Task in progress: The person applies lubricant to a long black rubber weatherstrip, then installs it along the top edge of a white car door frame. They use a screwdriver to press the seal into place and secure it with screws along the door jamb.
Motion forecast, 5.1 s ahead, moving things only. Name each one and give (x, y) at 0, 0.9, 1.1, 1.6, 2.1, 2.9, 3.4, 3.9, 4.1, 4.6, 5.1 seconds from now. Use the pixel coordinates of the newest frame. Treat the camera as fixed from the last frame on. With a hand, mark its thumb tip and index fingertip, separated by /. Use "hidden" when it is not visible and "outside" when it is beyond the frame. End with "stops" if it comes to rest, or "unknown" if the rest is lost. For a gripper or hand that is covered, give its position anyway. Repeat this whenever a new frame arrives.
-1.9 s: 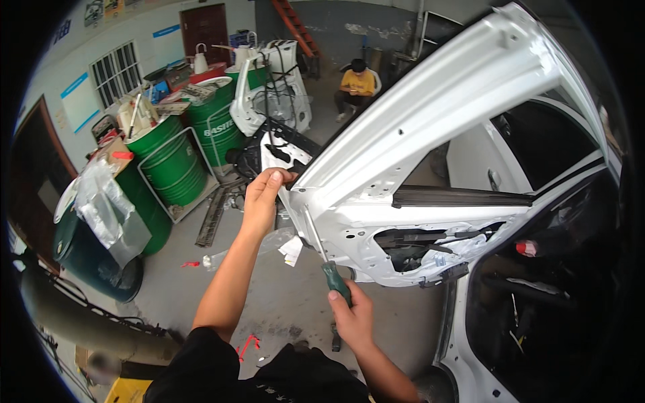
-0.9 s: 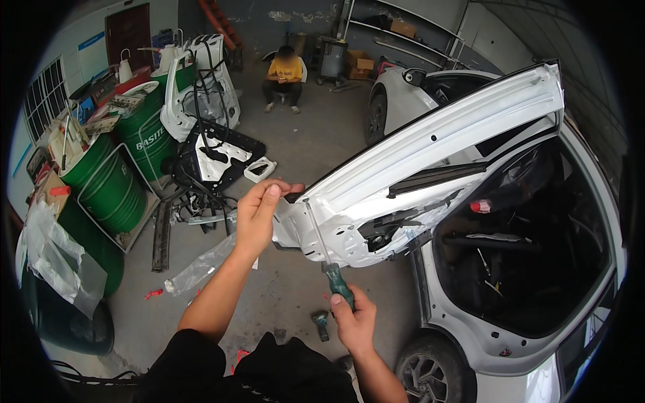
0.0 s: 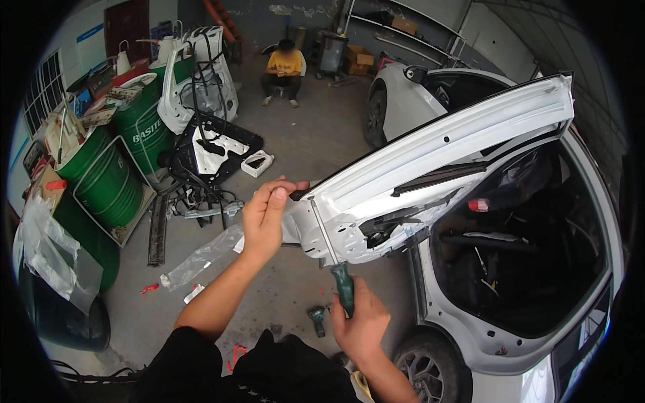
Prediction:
green-handled screwdriver: (338, 268) (362, 290) (367, 292) (412, 295) (476, 261) (488, 239) (494, 226) (482, 223) (479, 222) (483, 198) (478, 200)
white car door: (423, 198) (427, 170) stops
small metal screw: hidden hidden hidden hidden hidden (493, 210) (490, 192) (479, 193) (477, 192) (488, 173) (484, 173)
left hand: (283, 190)/(293, 189) (305, 115)/(314, 124) (277, 105)/(292, 112) (256, 220)/(254, 210) (477, 217)/(477, 221) (494, 206)/(493, 210) (503, 182)/(494, 189) (495, 152)/(495, 159) (499, 152)/(498, 166) (503, 154)/(499, 167) (488, 150)/(482, 154)
right hand: (334, 297)/(352, 278) (349, 320)/(368, 300) (358, 322)/(373, 302) (408, 316)/(419, 305) (476, 275)/(479, 265) (491, 252)/(489, 243) (495, 235)/(497, 228) (483, 231)/(485, 226) (481, 230)/(482, 225) (482, 208)/(485, 204) (479, 211)/(478, 205)

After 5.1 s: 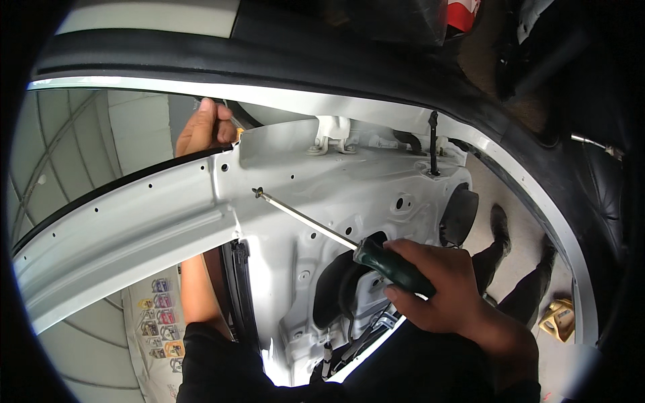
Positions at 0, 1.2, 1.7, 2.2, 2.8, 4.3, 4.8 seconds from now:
green-handled screwdriver: (362, 251) (333, 218) (305, 204) (307, 200) (329, 183) (320, 191) (333, 180)
small metal screw: (257, 191) (228, 171) (201, 181) (204, 185) (222, 174) (220, 175) (227, 169)
left hand: (196, 105)/(221, 116) (201, 103)/(229, 108) (213, 94)/(240, 110) (218, 95)/(242, 111) (226, 95)/(248, 109) (233, 91)/(252, 106) (235, 88)/(258, 97)
right hand: (390, 293)/(390, 246) (376, 265)/(371, 215) (358, 260)/(394, 194) (368, 251)/(412, 185) (377, 227)/(419, 147) (368, 238)/(393, 183) (368, 215)/(400, 190)

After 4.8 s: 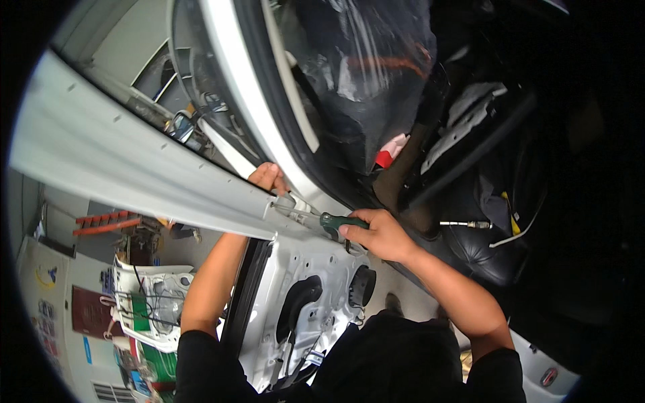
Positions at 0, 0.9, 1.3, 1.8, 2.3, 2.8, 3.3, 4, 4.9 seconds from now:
green-handled screwdriver: (328, 221) (356, 327) outside outside outside outside outside outside outside
white car door: (264, 287) (264, 287) (264, 287) (258, 323) (263, 318) (266, 316) (268, 314) (265, 321) (353, 352)
left hand: (279, 166)/(285, 176) (226, 357)/(185, 350) outside outside outside outside outside outside unknown
right hand: (345, 231)/(351, 230) (373, 341)/(373, 333) outside outside outside outside outside outside outside

